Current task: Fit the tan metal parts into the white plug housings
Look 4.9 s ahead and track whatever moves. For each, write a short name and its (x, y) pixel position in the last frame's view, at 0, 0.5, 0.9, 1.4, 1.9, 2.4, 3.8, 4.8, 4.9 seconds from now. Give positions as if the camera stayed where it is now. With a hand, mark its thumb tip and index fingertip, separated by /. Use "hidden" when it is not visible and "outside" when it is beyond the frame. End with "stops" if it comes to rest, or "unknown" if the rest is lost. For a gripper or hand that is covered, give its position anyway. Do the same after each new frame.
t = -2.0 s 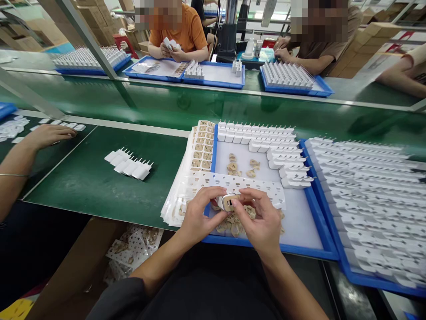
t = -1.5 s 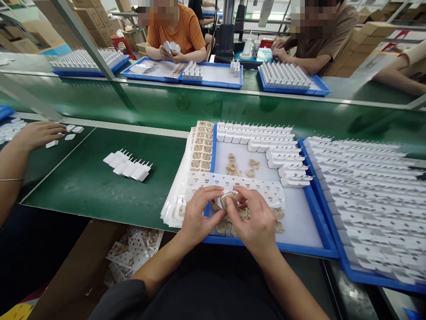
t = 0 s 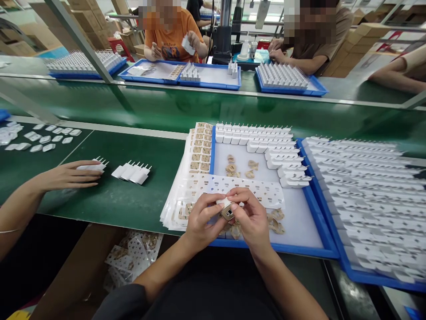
left hand: (227, 212)/(226, 209) (228, 213)/(226, 209) (229, 212)/(220, 200) (228, 213)/(223, 202) (228, 214)/(227, 206) (229, 220)/(228, 213) (235, 223)/(230, 209) (227, 220)/(228, 216) (228, 219)/(227, 214)
right hand: (232, 203)/(229, 203) (234, 203)/(230, 203) (231, 205)/(226, 195) (235, 197)/(231, 196) (238, 206)/(234, 202) (235, 209)/(233, 208) (244, 212)/(236, 210) (238, 210)/(237, 209) (240, 211)/(238, 208)

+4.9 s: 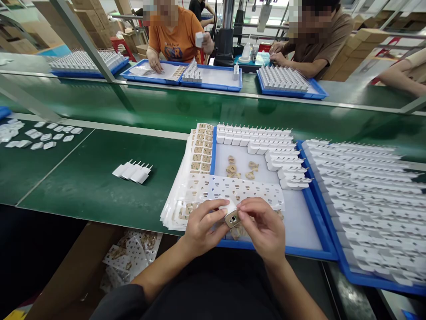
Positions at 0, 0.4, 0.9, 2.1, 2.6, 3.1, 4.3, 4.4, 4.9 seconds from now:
white plug housing: (231, 215) (229, 216) (230, 213) (144, 183) hidden hidden hidden hidden hidden
bunch of white plug housings: (132, 172) (132, 172) (132, 172) (133, 172) (131, 169) (81, 157) stops
empty white backing sheet: (236, 189) (236, 189) (236, 189) (236, 189) (236, 189) (236, 189) (63, 216) (68, 235) (98, 279)
large bunch of tan scraps: (240, 231) (240, 231) (240, 231) (240, 231) (240, 231) (240, 231) (240, 231) (216, 227) (158, 259)
left hand: (229, 219)/(229, 214) (229, 221)/(228, 214) (229, 219)/(227, 213) (148, 185)/(144, 179) (149, 174)/(140, 162) (102, 150)/(93, 143) (24, 219)/(30, 209) (13, 252)/(21, 243) (91, 270)/(88, 271)
right hand: (241, 211)/(240, 208) (237, 214)/(230, 208) (238, 210)/(233, 206) (254, 219)/(249, 211) unknown

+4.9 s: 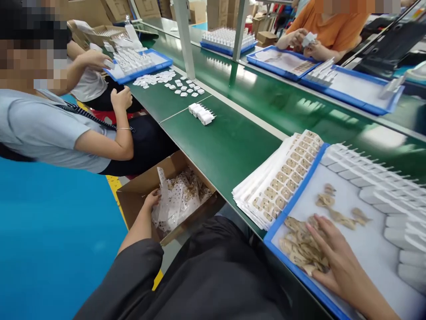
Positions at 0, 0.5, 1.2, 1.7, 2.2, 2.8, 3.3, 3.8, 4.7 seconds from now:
large bunch of tan scraps: (304, 244) (353, 247) (284, 233) (185, 181) hidden hidden hidden hidden hidden
small bunch of tan scraps: (339, 209) (339, 209) (339, 209) (339, 209) (339, 209) (327, 227) (311, 248) (316, 259) (318, 274)
left hand: (166, 188)/(163, 187) (178, 173)/(176, 175) (180, 178)/(182, 176) (168, 241)/(167, 247) unknown
right hand: (309, 257)/(307, 228) (326, 240)/(315, 236) (274, 206)/(267, 204) (176, 174)/(179, 171) (219, 228)/(212, 214) (345, 238)/(337, 223) outside/(377, 294) (399, 313)/(386, 304) (375, 306)/(363, 285)

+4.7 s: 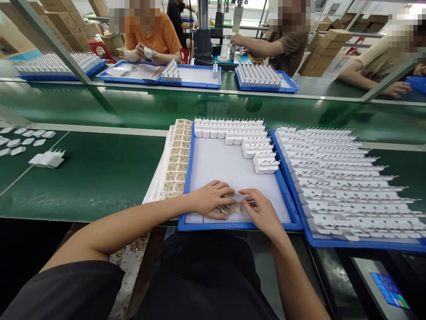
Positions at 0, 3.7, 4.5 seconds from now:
sheet of tan parts: (177, 163) (177, 163) (163, 168)
right hand: (244, 200)/(237, 194) (171, 196)/(168, 183) (167, 154)/(166, 155)

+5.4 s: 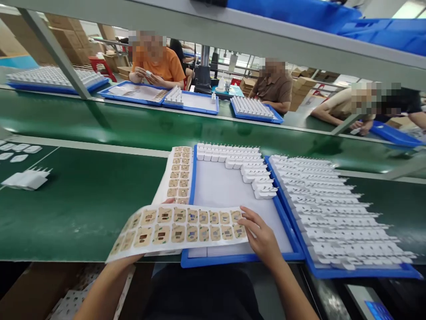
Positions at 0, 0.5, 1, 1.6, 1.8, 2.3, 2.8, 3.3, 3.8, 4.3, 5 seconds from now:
sheet of tan parts: (180, 227) (199, 219) (203, 226) (197, 228) (193, 223) stops
white plug housing: hidden hidden hidden hidden (263, 193) (257, 204) (206, 224) stops
left hand: (157, 220)/(168, 203) (161, 199)/(160, 192) (244, 215)/(248, 207) (238, 214)/(242, 205) (254, 202)/(257, 189) (257, 212)/(250, 197) (211, 236)/(201, 222) (209, 235)/(207, 216) (211, 233)/(208, 217) stops
right hand: (247, 224)/(236, 224) (256, 218)/(249, 210) (253, 223)/(249, 214) (264, 223)/(263, 223) (269, 224)/(267, 224) (265, 224)/(265, 226) (216, 239)/(217, 240) (222, 223)/(222, 224) (217, 221)/(218, 222) (215, 222)/(217, 222) (212, 222)/(215, 219)

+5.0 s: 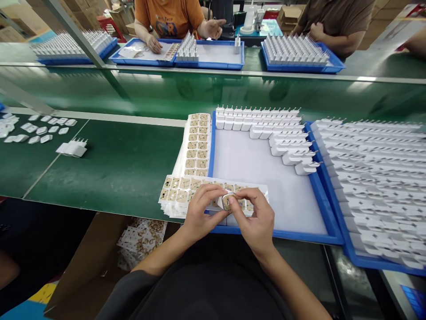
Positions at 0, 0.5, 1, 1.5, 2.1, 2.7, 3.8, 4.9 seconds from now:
white plug housing: (228, 202) (226, 200) (228, 204) (229, 207) (231, 206) (200, 186) (95, 157) (98, 159)
tan square part: (228, 204) (226, 203) (228, 208) (230, 211) (231, 209) (261, 200) hidden (276, 186)
left hand: (230, 206)/(228, 194) (230, 209)/(223, 197) (232, 207)/(226, 203) (230, 208)/(229, 207) (232, 211)/(229, 205) (205, 193)/(198, 177) (110, 154)/(87, 162) (244, 195)/(248, 191)
right hand: (233, 198)/(236, 196) (233, 199)/(229, 193) (233, 200)/(230, 196) (234, 202)/(232, 200) (239, 199)/(233, 196) (262, 197)/(262, 193) (257, 189)/(251, 182) (266, 203)/(258, 195)

